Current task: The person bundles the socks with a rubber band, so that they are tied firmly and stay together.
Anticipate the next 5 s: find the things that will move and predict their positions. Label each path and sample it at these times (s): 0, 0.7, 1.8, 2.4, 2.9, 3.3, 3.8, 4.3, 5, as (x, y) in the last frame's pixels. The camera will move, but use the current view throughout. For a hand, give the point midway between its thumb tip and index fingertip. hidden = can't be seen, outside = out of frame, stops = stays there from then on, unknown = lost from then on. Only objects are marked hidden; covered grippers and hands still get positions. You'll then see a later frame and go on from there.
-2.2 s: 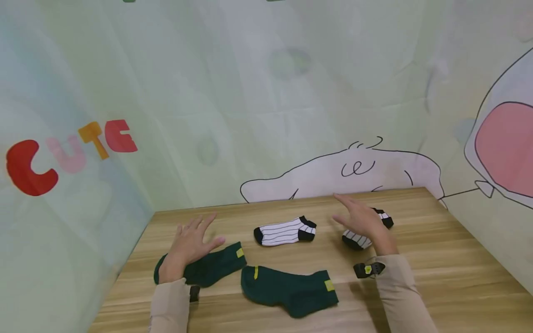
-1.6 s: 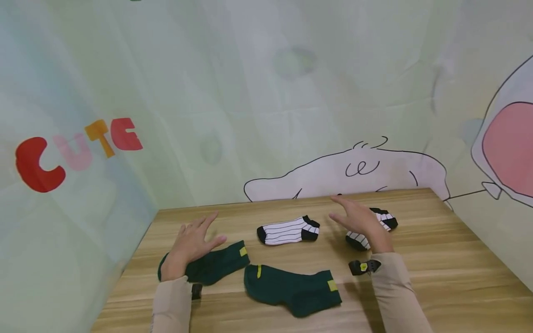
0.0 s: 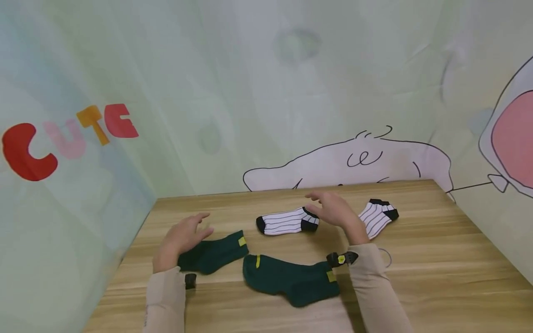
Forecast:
left hand: (203, 220) (196, 226) (188, 236) (185, 238) (180, 239) (176, 239) (173, 241) (172, 246) (169, 250)
right hand: (295, 201) (279, 208) (262, 214) (252, 224) (244, 234) (240, 241) (234, 248) (234, 255) (237, 253)

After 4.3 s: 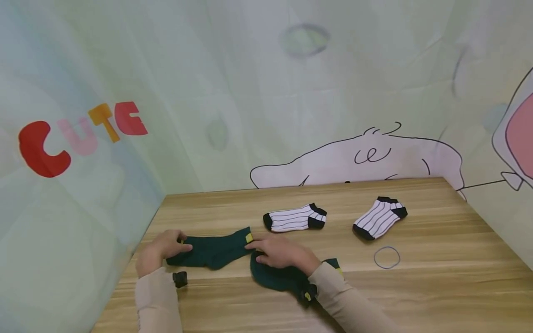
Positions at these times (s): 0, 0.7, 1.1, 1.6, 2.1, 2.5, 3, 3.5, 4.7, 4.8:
dark green sock with yellow marks: (212, 251) (211, 254) (212, 252) (216, 248) (221, 242) (226, 237) (232, 233) (236, 233) (248, 232) (248, 232)
left hand: (180, 242) (177, 245) (176, 239) (179, 226) (185, 225) (188, 222) (195, 217) (199, 213) (205, 214) (206, 214)
right hand: (241, 252) (244, 250) (244, 246) (246, 242) (251, 232) (256, 225) (262, 219) (266, 218) (275, 212) (276, 214)

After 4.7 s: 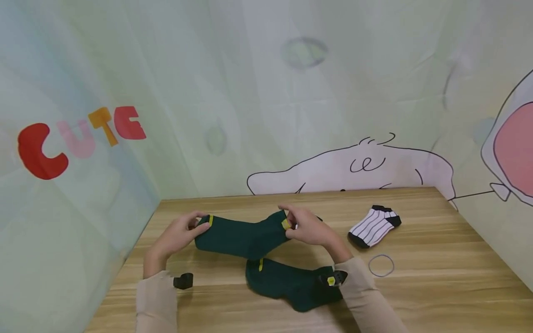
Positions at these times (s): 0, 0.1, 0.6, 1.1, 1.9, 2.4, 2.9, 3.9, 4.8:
dark green sock with yellow marks: (244, 238) (245, 238) (250, 236) (256, 238) (262, 246) (272, 253) (279, 256) (286, 273) (290, 282)
left hand: (201, 219) (203, 219) (207, 218) (212, 219) (219, 223) (227, 228) (231, 232) (240, 243) (247, 251)
right hand: (272, 217) (273, 220) (276, 222) (284, 225) (290, 228) (298, 233) (307, 239) (318, 261) (320, 272)

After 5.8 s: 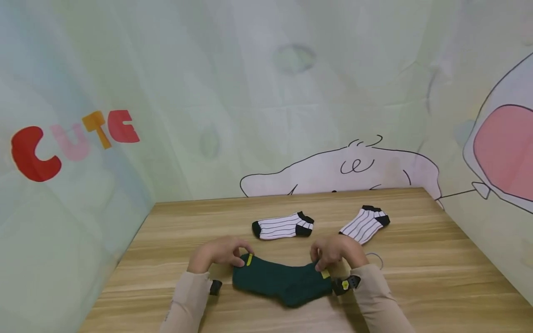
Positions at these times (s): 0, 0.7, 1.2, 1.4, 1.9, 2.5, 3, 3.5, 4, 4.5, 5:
dark green sock with yellow marks: (281, 281) (290, 269) stops
left hand: (239, 258) (247, 249) (247, 248) (246, 247) (246, 241) (248, 232) (248, 231) (251, 230) (252, 230) (251, 228) (253, 226)
right hand: (306, 264) (310, 248) (309, 243) (306, 242) (304, 233) (300, 225) (296, 214) (293, 218) (297, 221) (298, 219) (300, 215)

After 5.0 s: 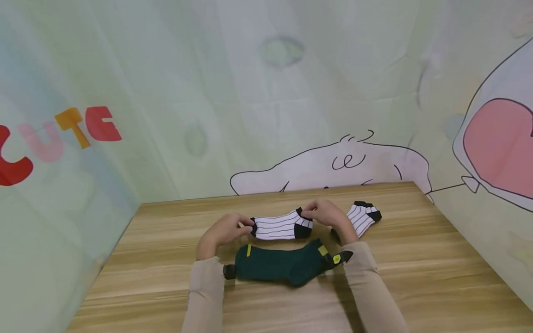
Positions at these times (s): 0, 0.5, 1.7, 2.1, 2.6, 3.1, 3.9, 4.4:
white striped sock with black toe and heel: (281, 227) (283, 226) (282, 229) (283, 231) (284, 235) (286, 237) (288, 241) (289, 245)
right hand: (292, 213) (295, 212) (296, 217) (298, 222) (299, 225) (302, 228) (306, 232) (307, 235)

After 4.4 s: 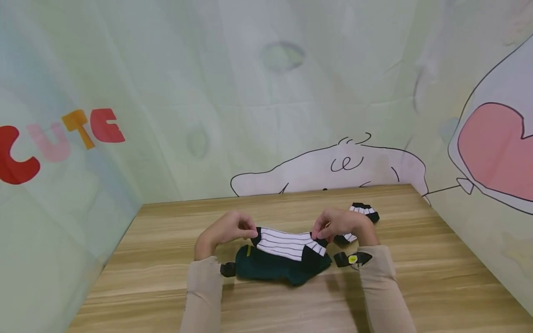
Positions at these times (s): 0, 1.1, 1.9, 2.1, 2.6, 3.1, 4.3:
white striped sock with black toe and heel: (360, 211) (360, 211) (360, 211) (360, 211) (360, 211) (360, 211) (351, 222)
left hand: (248, 233) (248, 241) (248, 246) (250, 246) (250, 243) (253, 235) (267, 230)
right hand: (306, 235) (308, 242) (309, 242) (309, 241) (309, 238) (313, 229) (314, 224)

